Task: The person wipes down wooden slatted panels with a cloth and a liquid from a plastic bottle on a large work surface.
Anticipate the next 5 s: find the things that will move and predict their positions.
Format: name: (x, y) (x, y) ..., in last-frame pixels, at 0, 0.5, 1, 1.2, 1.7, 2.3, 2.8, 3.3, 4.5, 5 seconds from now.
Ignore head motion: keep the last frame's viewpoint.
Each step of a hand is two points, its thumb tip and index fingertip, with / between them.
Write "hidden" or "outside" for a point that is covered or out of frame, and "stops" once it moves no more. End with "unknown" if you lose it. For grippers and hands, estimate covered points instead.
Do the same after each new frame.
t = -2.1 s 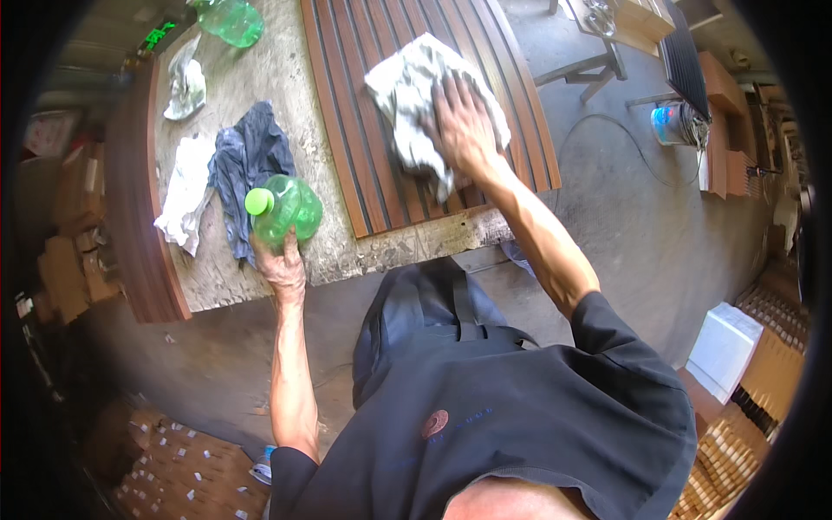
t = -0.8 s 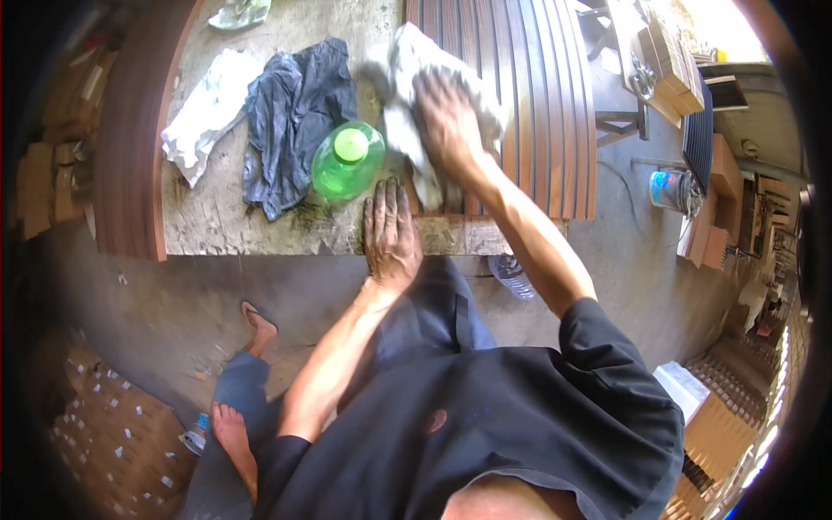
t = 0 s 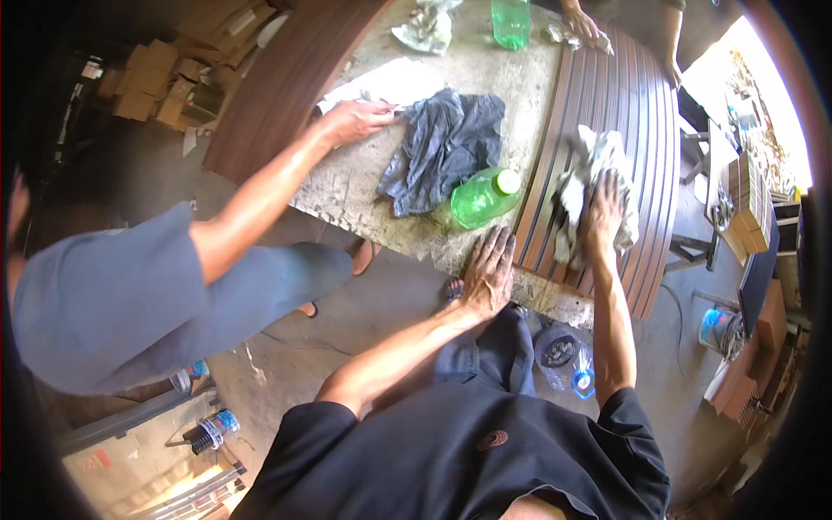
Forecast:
stained white wiping cloth: (597, 195) (613, 186) (644, 183) (601, 263) (630, 201) (646, 140) (637, 149) (564, 181) (586, 141) (591, 186)
left hand: (512, 268)/(511, 235) (526, 251)/(513, 216) (521, 248)/(517, 216) (496, 254)/(489, 221) (501, 255)/(493, 223) (509, 262)/(501, 227) (522, 255)/(516, 221) (517, 258)/(508, 223) stops
right hand: (592, 191)/(601, 170) (612, 187)/(621, 167) (641, 187)/(645, 165) (600, 278)/(604, 249) (625, 204)/(635, 185) (643, 137)/(650, 123) (636, 155)/(636, 138) (559, 186)/(557, 156) (586, 138)/(591, 114) (591, 191)/(599, 164)

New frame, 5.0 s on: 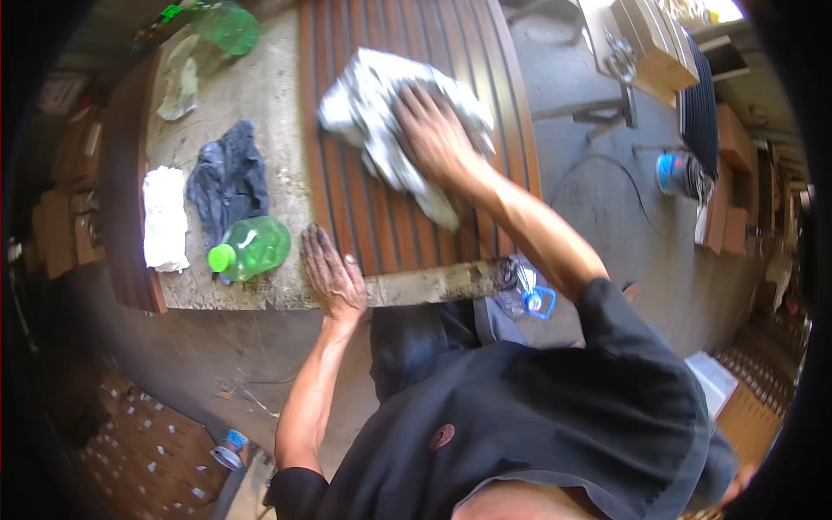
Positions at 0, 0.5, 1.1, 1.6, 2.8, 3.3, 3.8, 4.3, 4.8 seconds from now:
stained white wiping cloth: (400, 127) (475, 142) (468, 80) (460, 175) (354, 100) (374, 177) (409, 267) (524, 276) (508, 341)
green plastic bottle with green cap: (252, 248) (252, 248) (252, 248) (252, 248) (252, 248) (252, 248) (252, 248) (253, 247) (306, 279)
left hand: (346, 252)/(320, 226) (342, 254)/(317, 226) (339, 258)/(314, 231) (336, 251)/(315, 227) (354, 257)/(325, 229) (357, 251)/(329, 227) (334, 281)/(326, 261) (275, 247)/(245, 227) (301, 268)/(293, 237)
right hand: (404, 133)/(399, 97) (467, 144)/(477, 110) (470, 81)/(475, 53) (454, 185)/(453, 148) (346, 103)/(339, 73) (376, 185)/(353, 161) (420, 269)/(400, 252) (525, 274)/(509, 256) (514, 351)/(514, 324)

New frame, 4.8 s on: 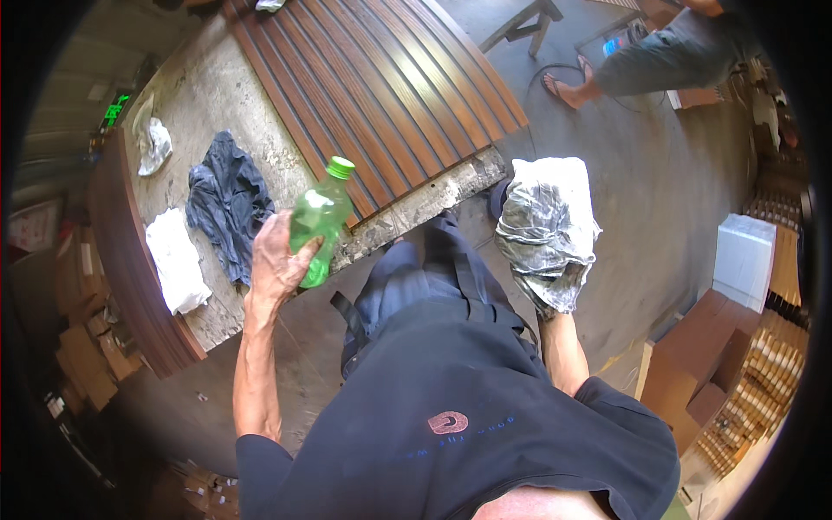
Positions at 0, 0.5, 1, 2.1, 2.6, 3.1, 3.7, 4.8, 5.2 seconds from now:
stained white wiping cloth: (547, 230) (536, 235) (536, 228) (541, 207) (420, 141) (438, 54) (447, 128) (347, 121) (323, 104)
green plastic bottle with green cap: (320, 224) (403, 195) (340, 142) (367, 157) (262, 268) stops
left hand: (317, 235)/(299, 210) (388, 194)/(367, 180) (337, 133)/(319, 133) (371, 152)/(355, 151) (280, 273)/(262, 269) (391, 249)/(365, 229) (364, 205)/(330, 193) (382, 213)/(343, 209) (386, 210)/(346, 209)
right hand: (557, 234)/(545, 213) (526, 252)/(539, 229) (567, 240)/(548, 218) (543, 207)/(536, 190) (414, 109)/(419, 72) (447, 37)/(449, 12) (452, 97)/(445, 67) (349, 118)/(324, 107) (331, 106)/(313, 101)

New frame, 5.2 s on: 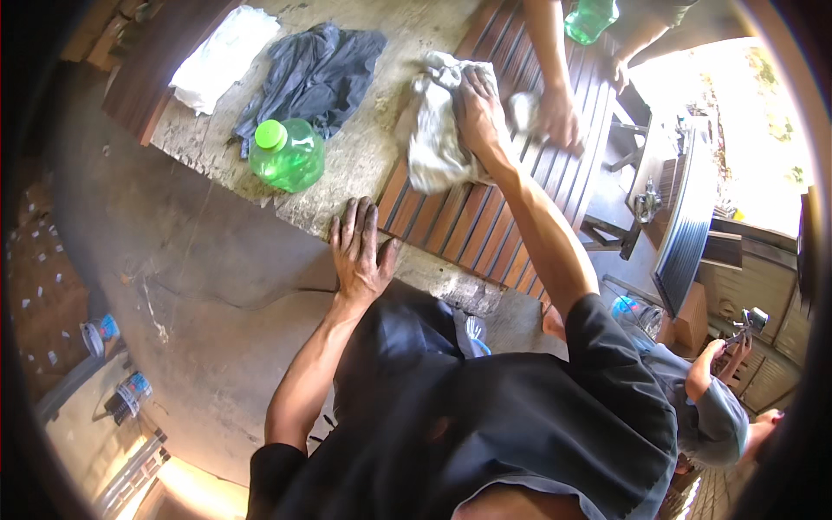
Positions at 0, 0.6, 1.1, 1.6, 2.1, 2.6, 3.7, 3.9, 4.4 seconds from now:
stained white wiping cloth: (449, 123) (438, 106) (418, 128) (381, 218) (414, 329) (441, 338) (463, 257) (498, 233) (536, 221)
left hand: (391, 240)/(372, 206) (391, 248)/(373, 216) (387, 248)/(367, 213) (364, 257)/(355, 225) (387, 323)/(394, 291) (390, 256)/(398, 221) (386, 220)/(397, 186) stops
right hand: (451, 133)/(446, 113) (452, 91)/(465, 66) (428, 120)/(439, 91) (402, 211)/(401, 176) (430, 330)/(417, 309) (456, 346)/(457, 334) (460, 247)/(485, 223) (487, 230)/(516, 208) (537, 219)/(563, 204)

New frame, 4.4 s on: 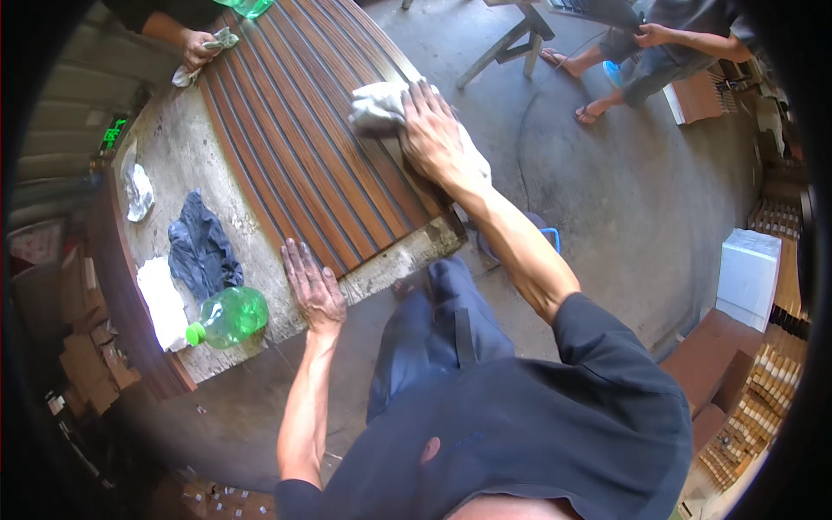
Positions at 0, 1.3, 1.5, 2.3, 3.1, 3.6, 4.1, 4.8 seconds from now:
stained white wiping cloth: (410, 123) (354, 33) (413, 115) (368, 227) (290, 179) (282, 199) (287, 191) (352, 68)
left hand: (326, 268)/(303, 242) (329, 277)/(305, 250) (327, 278)/(301, 252) (331, 274)/(302, 249) (313, 273)/(285, 261) (303, 286)/(277, 276) (309, 278)/(287, 267) (312, 268)/(288, 251)
right hand: (408, 121)/(408, 86) (339, 12)/(344, 8) (416, 104)/(416, 74) (382, 232)/(345, 211) (297, 173)/(281, 160) (283, 200)/(260, 190) (295, 194)/(271, 179) (341, 89)/(332, 65)

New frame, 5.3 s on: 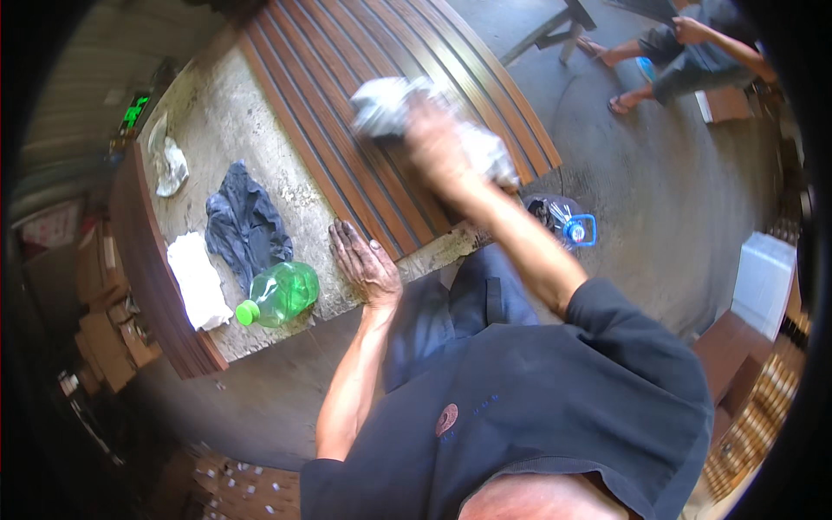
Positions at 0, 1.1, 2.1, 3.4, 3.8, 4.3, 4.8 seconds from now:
stained white wiping cloth: (426, 127) (411, 215) (356, 219) (516, 271) (514, 272) (522, 261) (536, 190)
green plastic bottle with green cap: (281, 292) (281, 292) (281, 292) (345, 268) (420, 222) (330, 282) (331, 267)
left hand: (372, 244)/(344, 223) (387, 260)/(354, 222) (390, 262)/(356, 229) (334, 268)/(322, 249) (399, 219)/(396, 201) (317, 280)/(314, 265) (331, 277)/(320, 256)
right hand: (416, 133)/(407, 102) (416, 213)/(399, 189) (337, 226)/(321, 212) (539, 244)/(528, 232) (534, 248)/(523, 242) (546, 237)/(528, 226) (543, 180)/(532, 167)

